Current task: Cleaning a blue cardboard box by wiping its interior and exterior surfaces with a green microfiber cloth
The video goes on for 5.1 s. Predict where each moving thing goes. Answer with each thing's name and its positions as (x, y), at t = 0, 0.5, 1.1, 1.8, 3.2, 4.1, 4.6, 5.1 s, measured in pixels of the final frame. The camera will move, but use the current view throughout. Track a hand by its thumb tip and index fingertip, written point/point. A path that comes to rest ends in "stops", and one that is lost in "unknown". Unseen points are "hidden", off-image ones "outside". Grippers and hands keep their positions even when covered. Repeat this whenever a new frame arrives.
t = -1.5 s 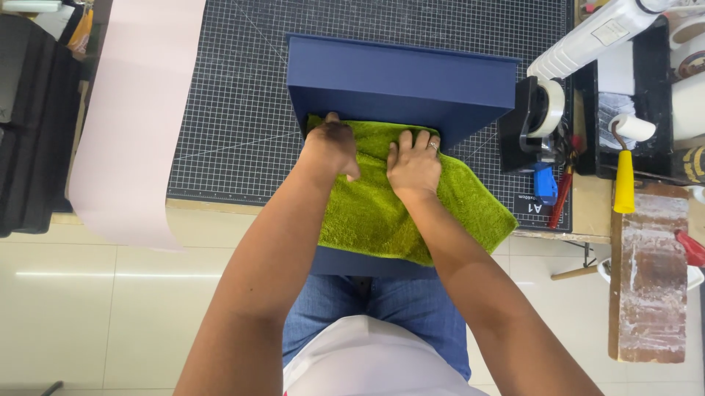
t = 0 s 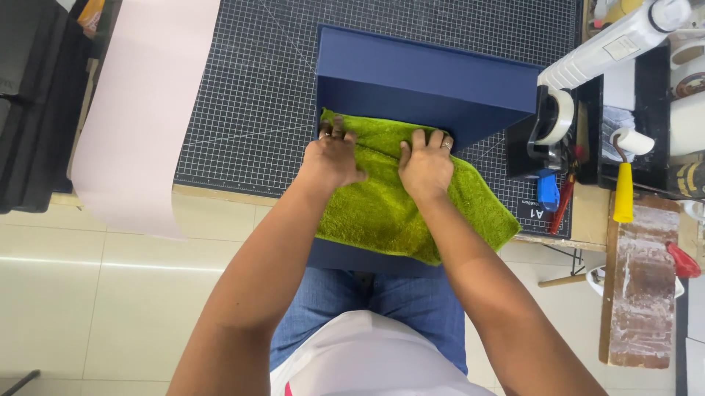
left hand: (372, 178)/(347, 139) (370, 173)/(349, 140) (376, 186)/(348, 139) (367, 181)/(348, 138) (408, 190)/(381, 143) (381, 179)/(361, 140) stops
right hand: (401, 145)/(420, 135) (402, 144)/(418, 135) (402, 143)/(420, 135) (402, 145)/(420, 137) (404, 146)/(418, 139) (404, 146)/(416, 141) (391, 161)/(386, 144) (387, 163)/(385, 143)

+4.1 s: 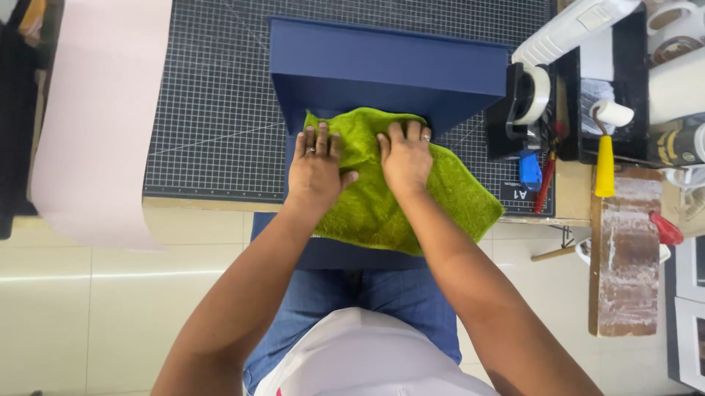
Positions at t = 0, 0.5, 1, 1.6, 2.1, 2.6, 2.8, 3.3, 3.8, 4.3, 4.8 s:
left hand: (358, 174)/(335, 135) (359, 181)/(336, 137) (360, 179)/(334, 137) (365, 174)/(337, 135) (387, 163)/(377, 142) (389, 174)/(367, 138) (369, 168)/(343, 135) (346, 161)/(324, 134) stops
right hand: (380, 138)/(392, 131) (368, 155)/(361, 137) (365, 157)/(360, 136) (399, 152)/(394, 135) (400, 154)/(396, 143) (398, 152)/(393, 139) (398, 152)/(393, 137) (402, 154)/(395, 137) (377, 158)/(376, 141) (374, 159)/(368, 144) (402, 154)/(412, 143)

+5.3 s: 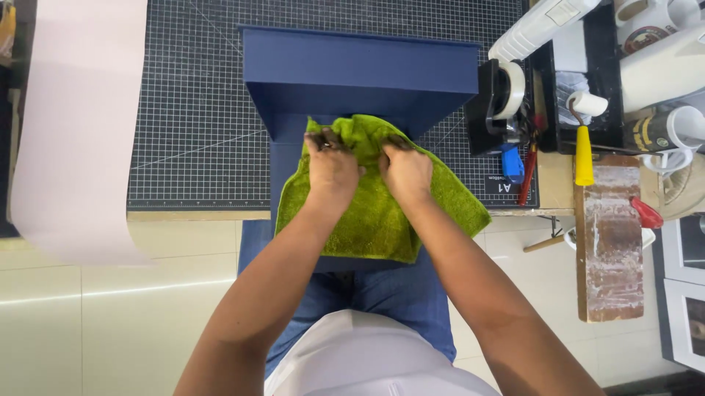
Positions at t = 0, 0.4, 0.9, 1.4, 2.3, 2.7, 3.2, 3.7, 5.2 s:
green microfiber cloth: (376, 194) (384, 193) (374, 191) (367, 189) (359, 189) (364, 188) (367, 189) (375, 191) (361, 188)
left hand: (363, 169)/(335, 143) (372, 158)/(369, 146) (352, 174)/(340, 144) (325, 173)/(307, 143) (319, 178)/(307, 145) (322, 176)/(306, 145) (323, 175)/(308, 143) (363, 169)/(347, 144) (329, 177)/(307, 143)
right hand: (382, 154)/(385, 157) (393, 149)/(385, 152) (389, 146)/(378, 148) (383, 151)/(384, 157) (342, 154)/(341, 154) (385, 145)/(383, 143) (382, 148)/(381, 151) (389, 146)/(382, 151) (356, 147)/(356, 156)

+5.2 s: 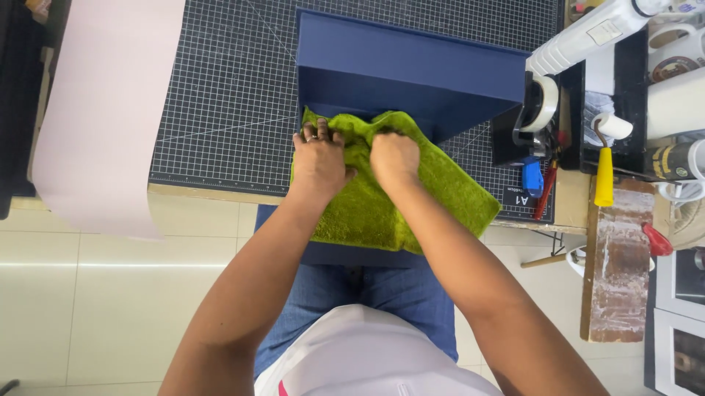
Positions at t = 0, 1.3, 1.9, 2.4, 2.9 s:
left hand: (355, 171)/(336, 136) (372, 175)/(339, 129) (377, 171)/(338, 125) (375, 158)/(335, 142) (363, 155)/(334, 132)
right hand: (383, 146)/(381, 154) (411, 141)/(404, 145) (400, 141)/(398, 139) (398, 138)/(403, 128) (397, 138)/(407, 124)

